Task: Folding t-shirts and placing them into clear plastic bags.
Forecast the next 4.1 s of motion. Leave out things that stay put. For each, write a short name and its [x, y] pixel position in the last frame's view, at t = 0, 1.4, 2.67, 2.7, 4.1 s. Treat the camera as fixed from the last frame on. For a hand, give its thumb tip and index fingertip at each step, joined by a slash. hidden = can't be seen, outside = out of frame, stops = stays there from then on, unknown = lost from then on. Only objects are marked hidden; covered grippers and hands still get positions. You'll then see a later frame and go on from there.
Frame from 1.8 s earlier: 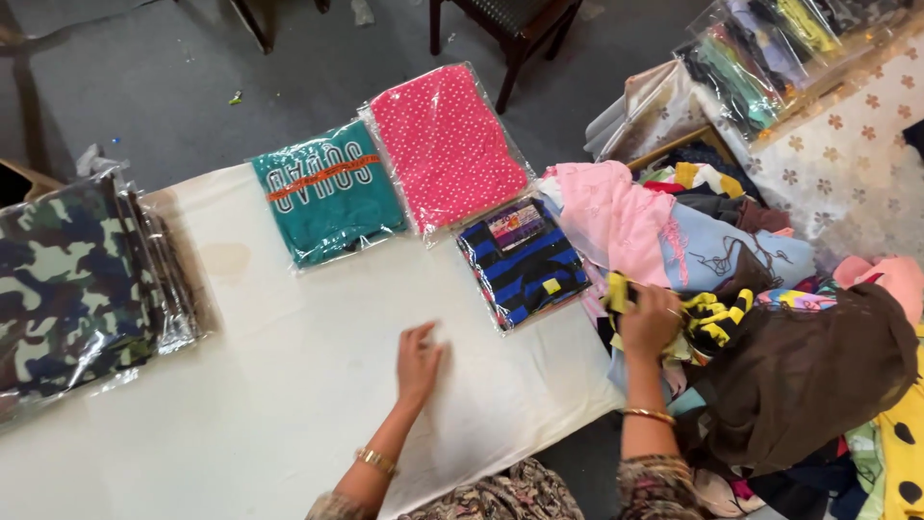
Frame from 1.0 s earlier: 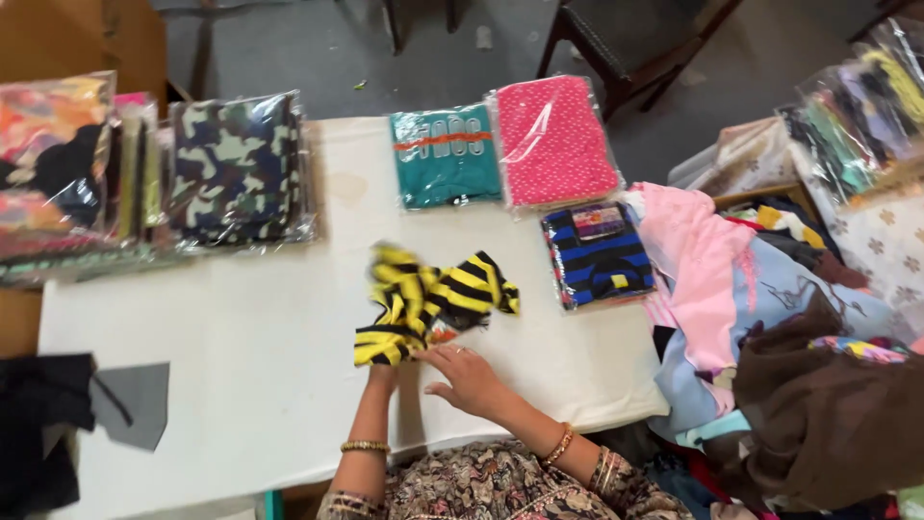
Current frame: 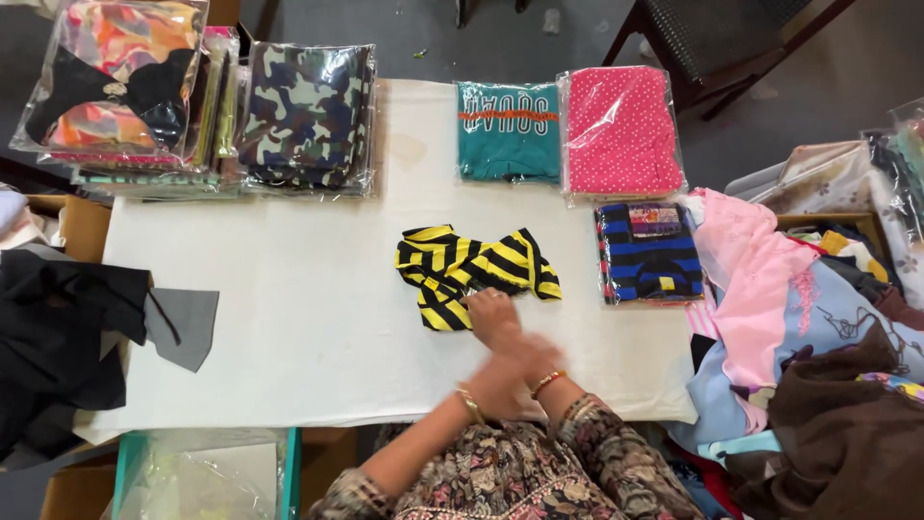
yellow and black striped t-shirt: [474, 274] [467, 267] [447, 270] [448, 277] [430, 273]
left hand: [534, 396]/[558, 360] [424, 219]/[418, 214] [370, 327]/[376, 314] [371, 338]/[378, 327] [336, 198]/[334, 203]
right hand: [468, 313]/[462, 300] [524, 282]/[517, 263] [537, 311]/[530, 310] [536, 319]/[529, 319] [524, 202]/[532, 200]

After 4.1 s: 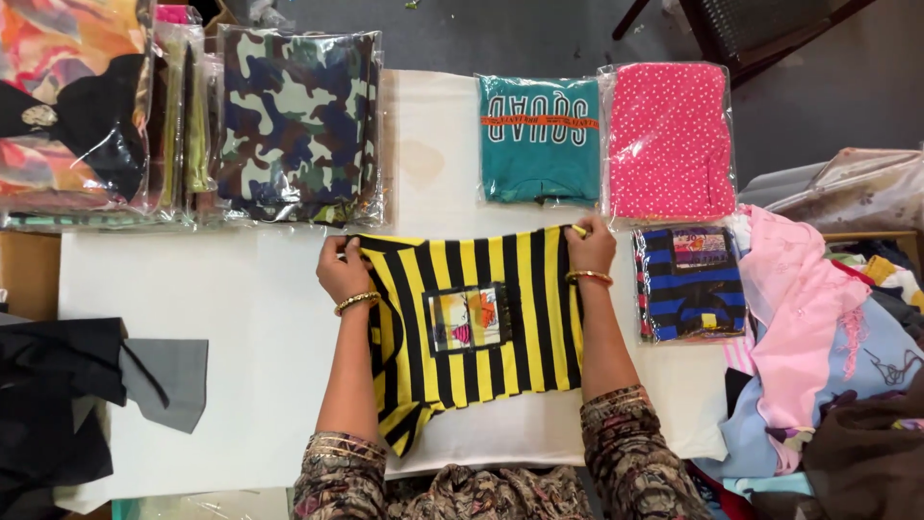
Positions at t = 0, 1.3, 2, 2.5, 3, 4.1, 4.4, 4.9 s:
yellow and black striped t-shirt: [465, 321] [472, 313] [481, 315] [488, 321] [506, 456] [484, 320] [487, 317] [492, 306]
left hand: [356, 239]/[353, 244] [391, 411]/[367, 385] [404, 413]/[380, 414] [383, 400]/[372, 385] outside/[325, 516] [413, 380]/[412, 373] [436, 444]/[431, 416] [409, 347]/[408, 348]
right hand: [567, 230]/[576, 228] [583, 346]/[602, 314] [587, 384]/[585, 373] [609, 363]/[609, 357] [730, 401]/[738, 393] [609, 348]/[605, 340] [594, 396]/[590, 383] [602, 340]/[605, 335]

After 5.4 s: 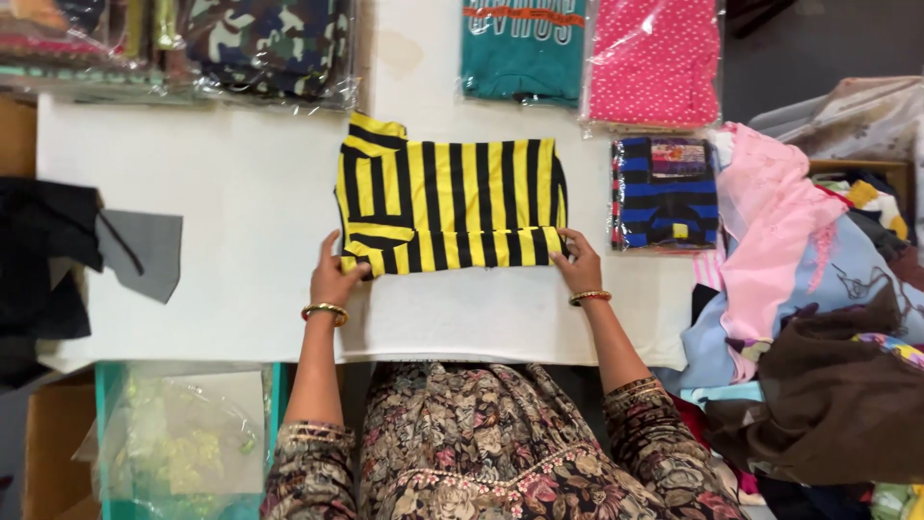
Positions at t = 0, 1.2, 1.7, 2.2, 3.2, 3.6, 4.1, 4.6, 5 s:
yellow and black striped t-shirt: [450, 205] [448, 213] [451, 220] [445, 220] [443, 222] [438, 188] [435, 187] [435, 187] [437, 196]
left hand: [367, 265]/[342, 233] [371, 288]/[355, 257] [354, 160]/[334, 141] [348, 160]/[335, 152] [339, 189]/[327, 180] [363, 157]/[351, 134] [392, 196]/[382, 160] [438, 215]/[438, 194] [553, 262]/[562, 233]
right hand: [551, 254]/[561, 231] [531, 268]/[541, 232] [544, 172]/[546, 161] [547, 157]/[543, 159] [554, 181]/[558, 175] [515, 151]/[525, 122] [486, 188]/[502, 149] [553, 172]/[565, 157] [540, 158]/[553, 150]

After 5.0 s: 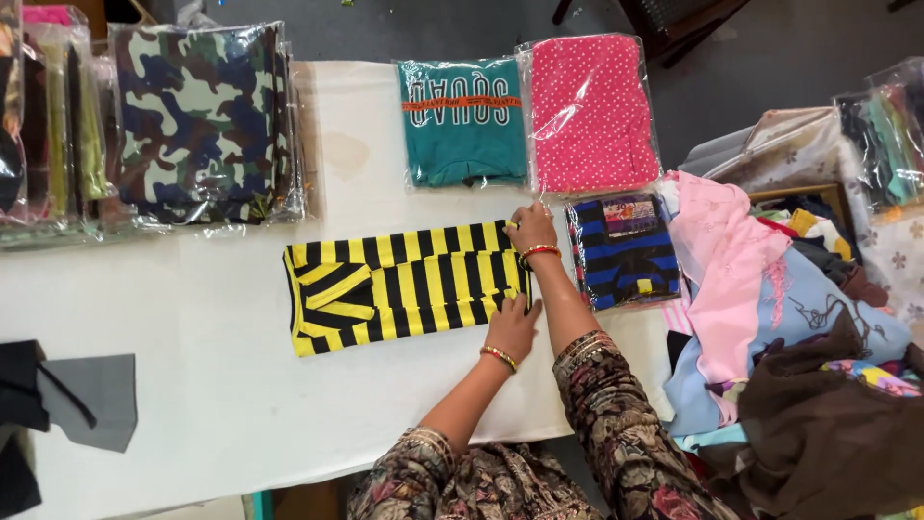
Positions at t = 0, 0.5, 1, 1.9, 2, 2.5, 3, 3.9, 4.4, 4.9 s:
yellow and black striped t-shirt: [410, 285] [409, 285] [365, 299] [344, 311] [347, 311] [352, 293] [400, 279] [398, 291] stops
left hand: [534, 332]/[538, 302] [502, 316]/[515, 301] [391, 331]/[379, 321] [309, 361]/[295, 349] [313, 358]/[291, 352] [316, 331]/[301, 331] [353, 336]/[358, 327] [395, 272]/[378, 237] [393, 271]/[374, 236] [381, 353]/[365, 324]
right hand: [505, 228]/[516, 218] [491, 229]/[485, 221] [395, 247]/[387, 244] [305, 263]/[297, 253] [304, 266]/[295, 251] [397, 235]/[389, 226] [475, 300]/[466, 290] [402, 268]/[404, 229] [398, 262]/[402, 224] [433, 345]/[438, 306]

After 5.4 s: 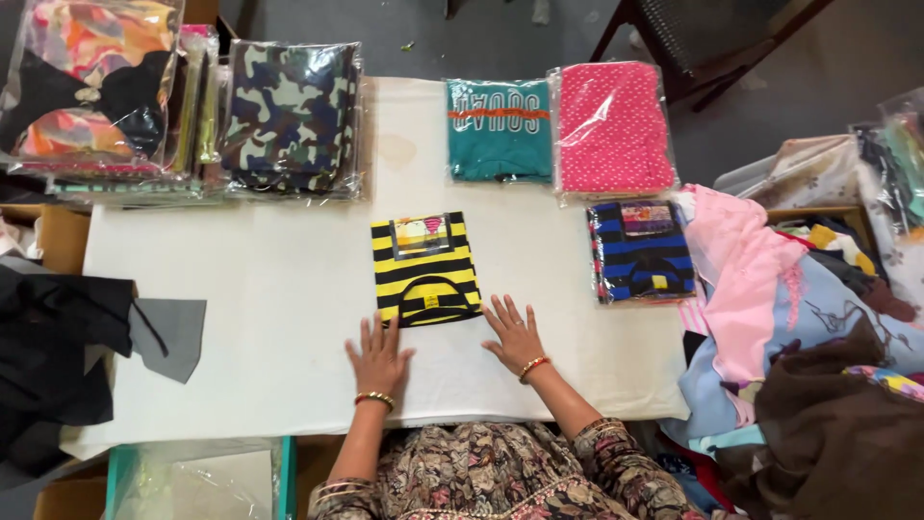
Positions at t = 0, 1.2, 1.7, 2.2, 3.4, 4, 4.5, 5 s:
yellow and black striped t-shirt: [426, 270] [426, 270] [426, 270] [426, 270] [443, 267] [466, 265] [469, 268] [469, 254]
clear plastic bag: hidden outside outside [270, 453] [336, 307] stops
left hand: [412, 347]/[394, 316] [302, 465]/[258, 465] [268, 497]/[235, 495] [299, 375]/[302, 383] [393, 328]/[372, 291] [440, 305]/[424, 284] [453, 291]/[439, 289] [486, 292]/[481, 267]
right hand: [481, 341]/[482, 305] [550, 353]/[559, 322] [514, 359]/[522, 328] [503, 360]/[512, 330] [472, 285]/[489, 274] [506, 274]/[514, 267] [498, 281]/[502, 274] [473, 282]/[492, 248]

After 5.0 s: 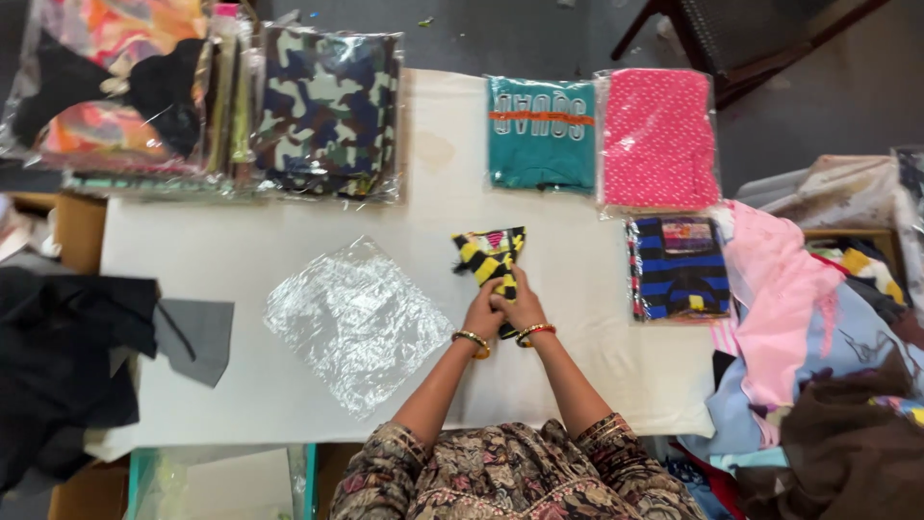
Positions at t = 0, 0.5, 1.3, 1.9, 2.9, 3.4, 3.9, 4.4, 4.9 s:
yellow and black striped t-shirt: [492, 272] [505, 289] [533, 310] [542, 315] [518, 317] [523, 317] [463, 296] [450, 314] [425, 283]
clear plastic bag: [358, 325] [361, 317] [399, 322] [376, 287] [360, 311] [374, 292] [368, 282] [367, 286] [383, 280]
left hand: [504, 308]/[500, 282] [417, 334]/[388, 301] [412, 327]/[436, 307] [460, 302]/[442, 273] [435, 297]/[429, 284] [442, 291]/[442, 287] [434, 318]/[434, 296] [431, 324]/[448, 277] [454, 326]/[482, 295]
right hand: [492, 297]/[513, 264] [516, 314]/[521, 271] [553, 335]/[559, 289] [562, 341]/[569, 297] [541, 335]/[529, 289] [547, 336]/[533, 288] [497, 323]/[470, 286] [473, 330]/[442, 323] [445, 301]/[440, 271]

